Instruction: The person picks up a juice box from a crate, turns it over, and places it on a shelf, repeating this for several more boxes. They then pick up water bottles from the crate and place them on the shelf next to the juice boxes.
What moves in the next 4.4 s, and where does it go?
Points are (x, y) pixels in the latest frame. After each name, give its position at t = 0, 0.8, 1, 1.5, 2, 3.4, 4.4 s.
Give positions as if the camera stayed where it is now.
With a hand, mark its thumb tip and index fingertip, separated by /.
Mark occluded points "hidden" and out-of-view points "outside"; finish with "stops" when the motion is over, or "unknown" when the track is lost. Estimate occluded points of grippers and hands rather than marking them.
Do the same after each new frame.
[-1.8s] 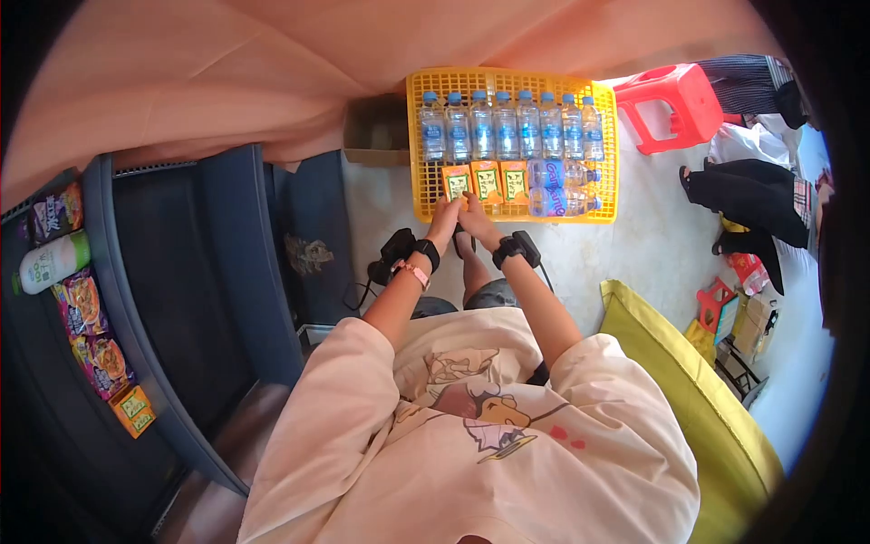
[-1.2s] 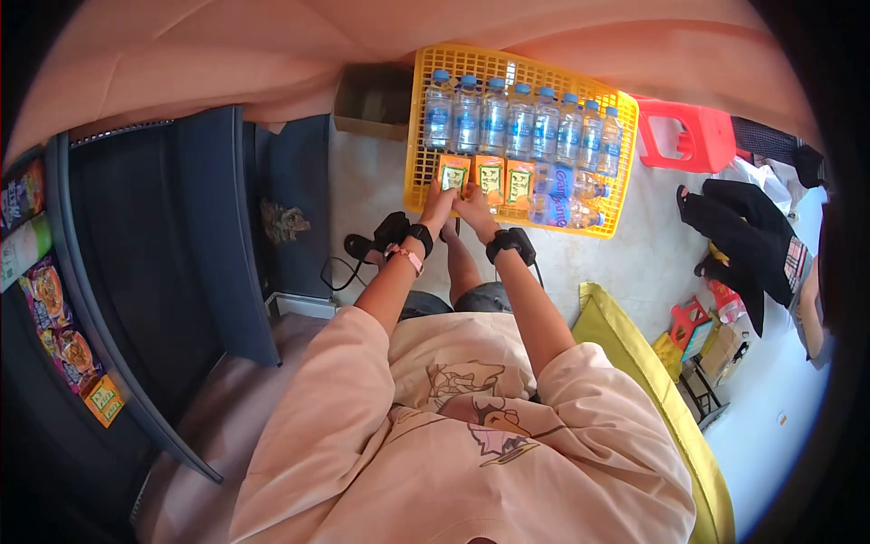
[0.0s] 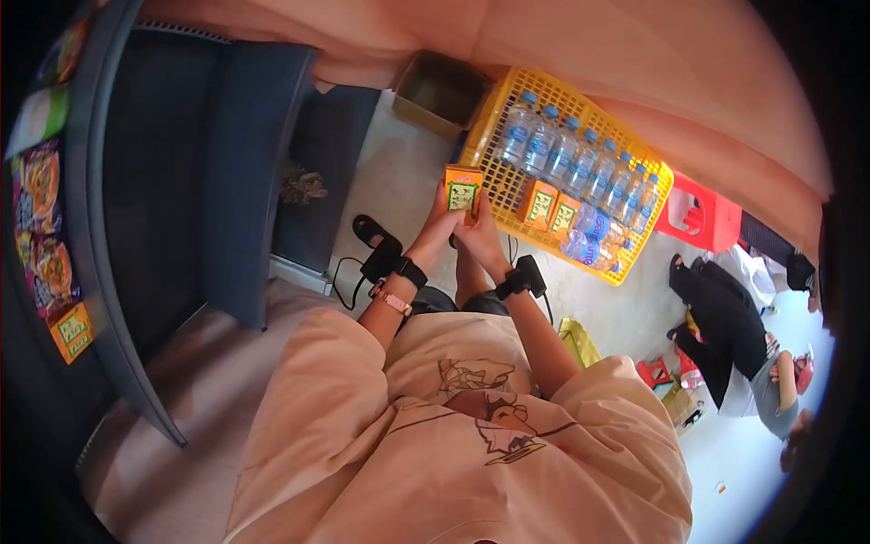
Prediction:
orange juice box: (462, 193) (168, 307) (122, 355) (109, 386) (93, 362) (82, 349) (82, 349)
left hand: (461, 214)/(459, 177) (199, 375)/(154, 324) (163, 409)/(118, 384) (136, 413)/(109, 412) (113, 381)/(99, 373) (111, 341)/(93, 301) (542, 305)/(543, 268)
right hand: (449, 222)/(477, 186) (198, 370)/(159, 298) (161, 408)/(106, 356) (140, 413)/(93, 390) (114, 403)/(85, 369) (114, 369)/(92, 330) (533, 282)/(533, 269)

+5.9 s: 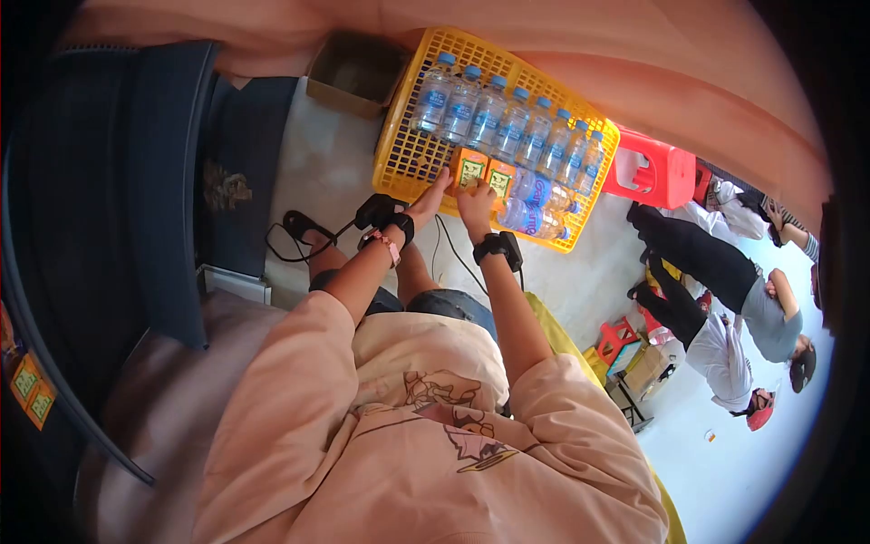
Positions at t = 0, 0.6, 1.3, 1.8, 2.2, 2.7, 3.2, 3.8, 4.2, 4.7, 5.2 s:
orange juice box: (469, 170) (461, 172) (442, 179) (361, 198) (69, 380) (80, 487) hidden hidden (27, 388) stops
left hand: (445, 166)/(450, 173) (434, 180)/(438, 186) (417, 168)/(428, 176) (327, 216)/(340, 192) (101, 454)/(75, 389) (113, 518)/(88, 488) unknown
right hand: (455, 186)/(474, 183) (464, 187)/(471, 180) (447, 195)/(451, 172) (373, 221)/(382, 176) (122, 413)/(50, 378) unknown

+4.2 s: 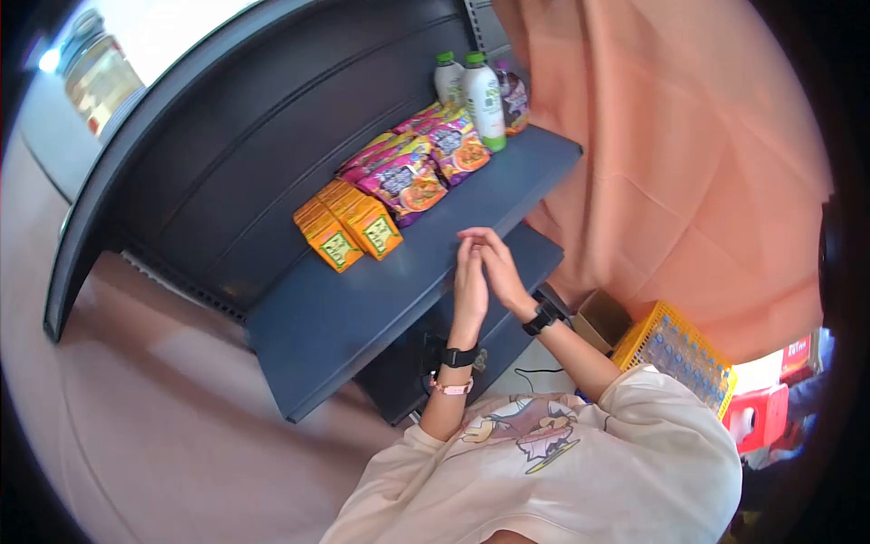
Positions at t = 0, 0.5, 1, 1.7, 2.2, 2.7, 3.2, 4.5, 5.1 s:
orange juice box: (668, 398) (668, 398) (668, 398) (671, 396) (668, 393) (651, 391) (643, 391) (401, 279) (342, 275)
left hand: (471, 248)/(470, 234) (637, 347)/(633, 336) (659, 401)/(654, 397) (676, 405)/(668, 391) (668, 400)/(665, 392) (656, 401)/(654, 391) (644, 401)/(645, 400) (449, 332)/(441, 300) (385, 296)/(374, 287)
right hand: (479, 246)/(465, 235) (624, 333)/(622, 330) (653, 387)/(649, 386) (663, 398)/(665, 398) (664, 398)/(663, 398) (646, 401)/(650, 399) (641, 392)/(654, 393) (416, 330)/(428, 265) (360, 299)/(366, 259)

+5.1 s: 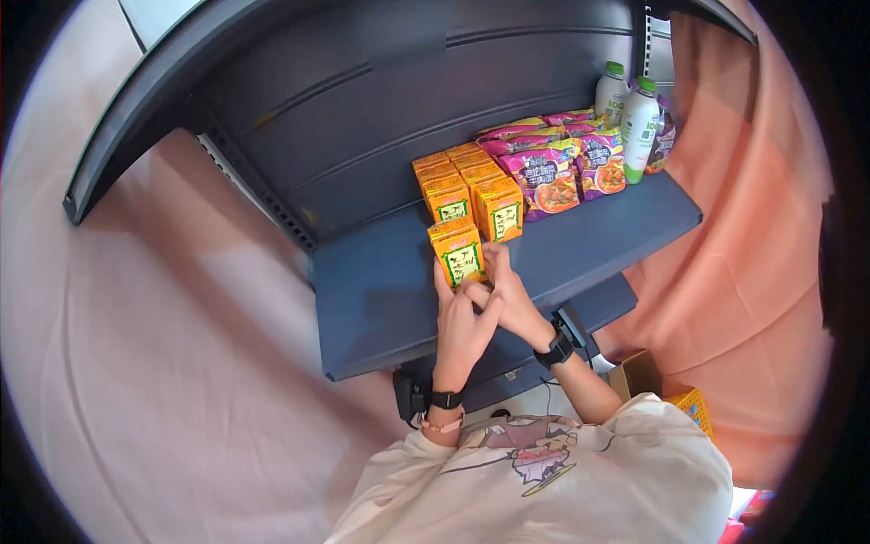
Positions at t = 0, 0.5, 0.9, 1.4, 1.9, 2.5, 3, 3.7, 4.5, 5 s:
orange juice box: (458, 254) (462, 236) (464, 230) stops
left hand: (495, 295)/(485, 279) (472, 276)/(432, 247) (467, 248)/(427, 209) (471, 241)/(427, 213) (468, 233)/(411, 190) (474, 231)/(433, 184) (471, 248)/(428, 217) (504, 268)/(456, 240) (666, 440)/(663, 434) (651, 486)/(647, 488)
right hand: (465, 285)/(485, 245) (517, 236)/(535, 209) (497, 224)/(507, 196) (490, 222)/(501, 192) (487, 223)/(486, 191) (486, 224)/(483, 193) (504, 233)/(512, 208) (533, 257)/(536, 229) (664, 433)/(662, 426) (648, 480)/(646, 476)

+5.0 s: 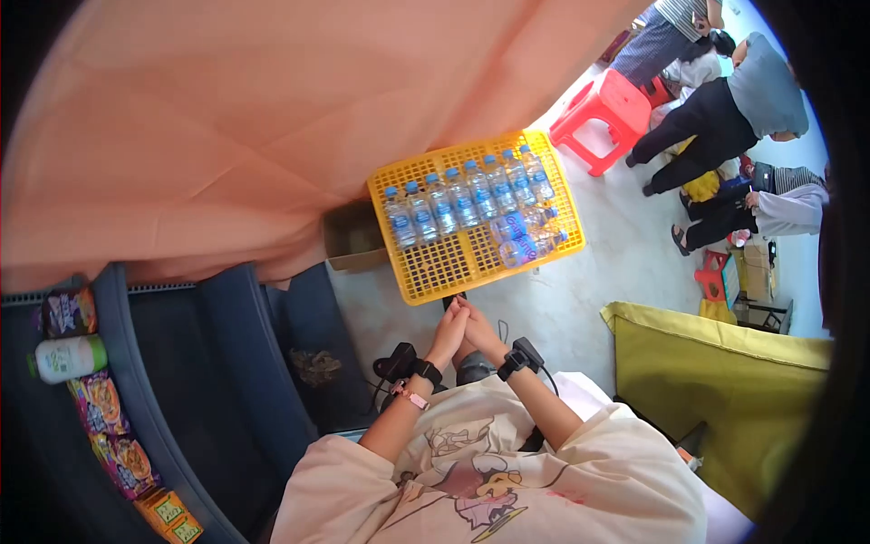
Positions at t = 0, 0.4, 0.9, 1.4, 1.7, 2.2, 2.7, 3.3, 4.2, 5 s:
water bottle with blue-purple label: (527, 248) (527, 248) (537, 246) (534, 261) (512, 263) (334, 309) (181, 526) outside outside outside
left hand: (461, 306)/(467, 301) (516, 275)/(498, 250) (535, 262)/(517, 240) (535, 277)/(519, 249) (513, 293)/(492, 258) (364, 378)/(300, 323) (234, 543)/(188, 533) outside outside (185, 539)/outside
right hand: (452, 307)/(450, 296) (507, 270)/(517, 264) (529, 252)/(542, 254) (530, 268)/(536, 271) (498, 285)/(516, 276) (330, 380)/(368, 297) outside/(174, 512) outside outside outside

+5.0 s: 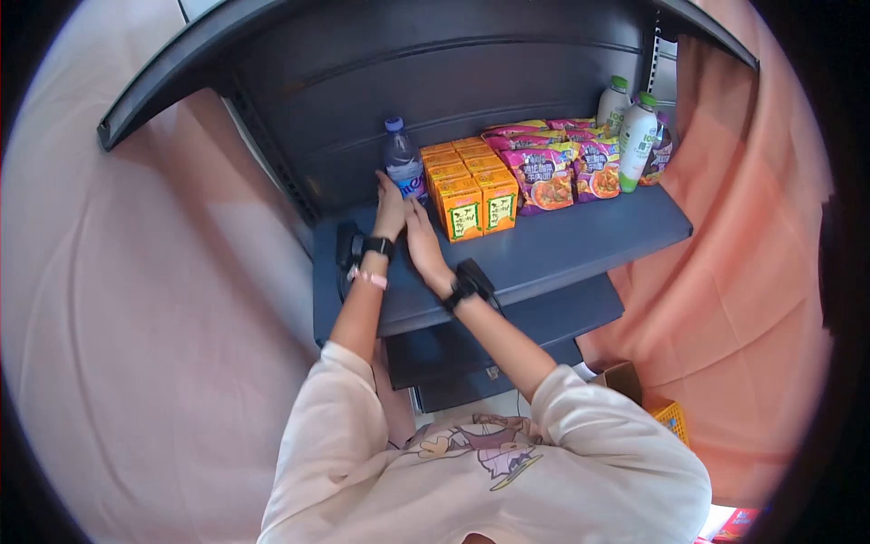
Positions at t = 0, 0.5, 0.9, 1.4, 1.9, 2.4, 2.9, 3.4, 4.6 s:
left hand: (412, 193)/(378, 167) (584, 277)/(576, 246) (671, 405)/(676, 390) (595, 475)/(596, 469) (594, 471)/(592, 469) (586, 474)/(587, 471) (581, 490)/(579, 488) (601, 483)/(594, 480) (643, 517)/(653, 514)
right hand: (406, 211)/(412, 194) (584, 294)/(580, 266) (663, 420)/(666, 403) outside outside outside outside outside (639, 526)/(632, 524)

